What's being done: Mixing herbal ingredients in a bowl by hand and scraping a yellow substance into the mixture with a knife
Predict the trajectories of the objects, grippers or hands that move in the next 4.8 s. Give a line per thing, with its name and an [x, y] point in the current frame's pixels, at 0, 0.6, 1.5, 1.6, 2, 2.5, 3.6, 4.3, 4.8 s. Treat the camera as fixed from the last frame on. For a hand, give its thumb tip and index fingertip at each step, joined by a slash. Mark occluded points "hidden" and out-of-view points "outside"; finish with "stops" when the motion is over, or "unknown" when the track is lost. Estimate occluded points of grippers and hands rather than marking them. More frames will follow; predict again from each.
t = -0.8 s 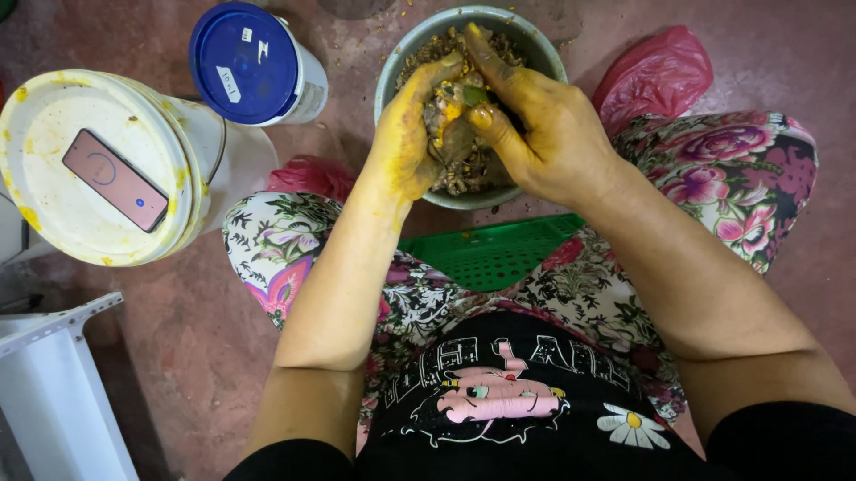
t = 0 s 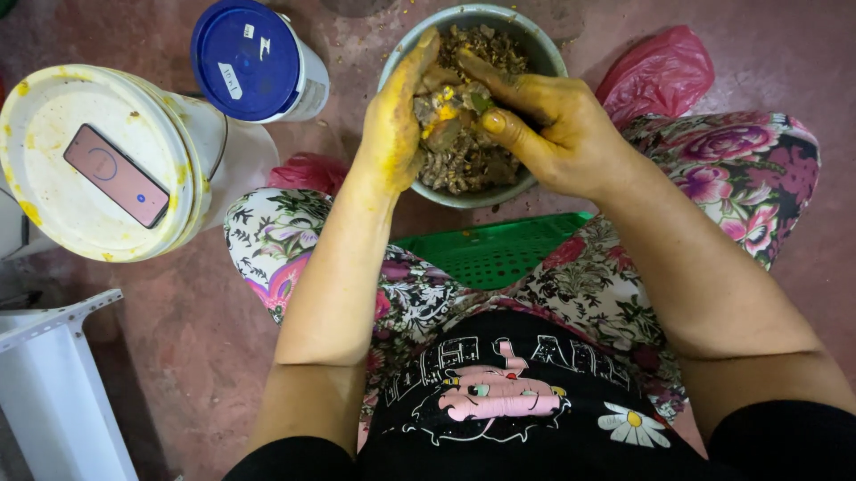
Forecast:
turmeric root clump: [447, 111] [431, 128] [440, 62] [447, 59] [473, 72] [488, 79] [489, 76] [472, 79] [482, 73]
small knife: [479, 99] [450, 104] [492, 63] [512, 44] [513, 52] [525, 50] [519, 57] [503, 79] [514, 57]
left hand: [427, 46]/[446, 46] [378, 27]/[447, 111] [391, 43]/[455, 66] [413, 46]/[459, 64] [437, 58]/[480, 61] [453, 61]/[501, 64] [458, 59]/[505, 52] [432, 45]/[487, 43] [451, 52]/[502, 43]
right hand: [487, 119]/[471, 62] [482, 147]/[455, 100] [507, 92]/[499, 114] [516, 78]/[514, 105] [494, 82]/[500, 72] [483, 99]/[493, 48] [492, 82]/[494, 65] [473, 103]/[486, 89] [479, 86]/[493, 76]

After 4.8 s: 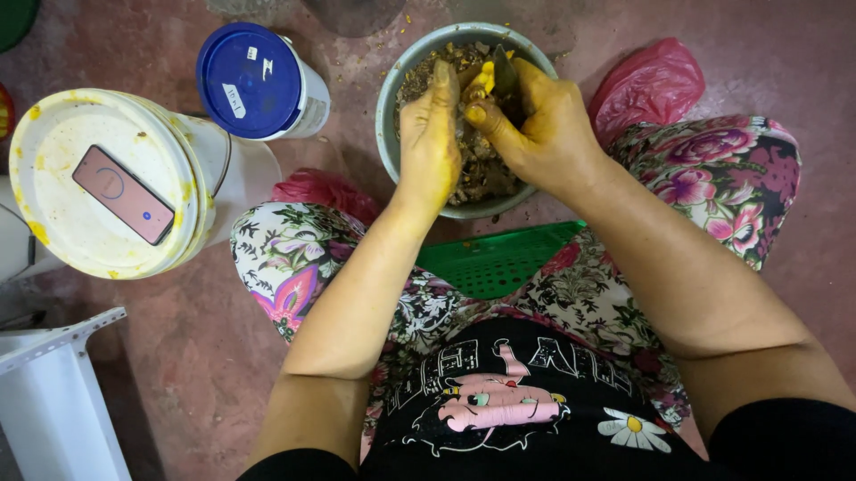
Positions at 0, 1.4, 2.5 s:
small knife: [504, 75] [476, 95] [492, 89]
right hand: [472, 103]/[486, 93] [475, 121]/[508, 113] [477, 104]/[511, 107]

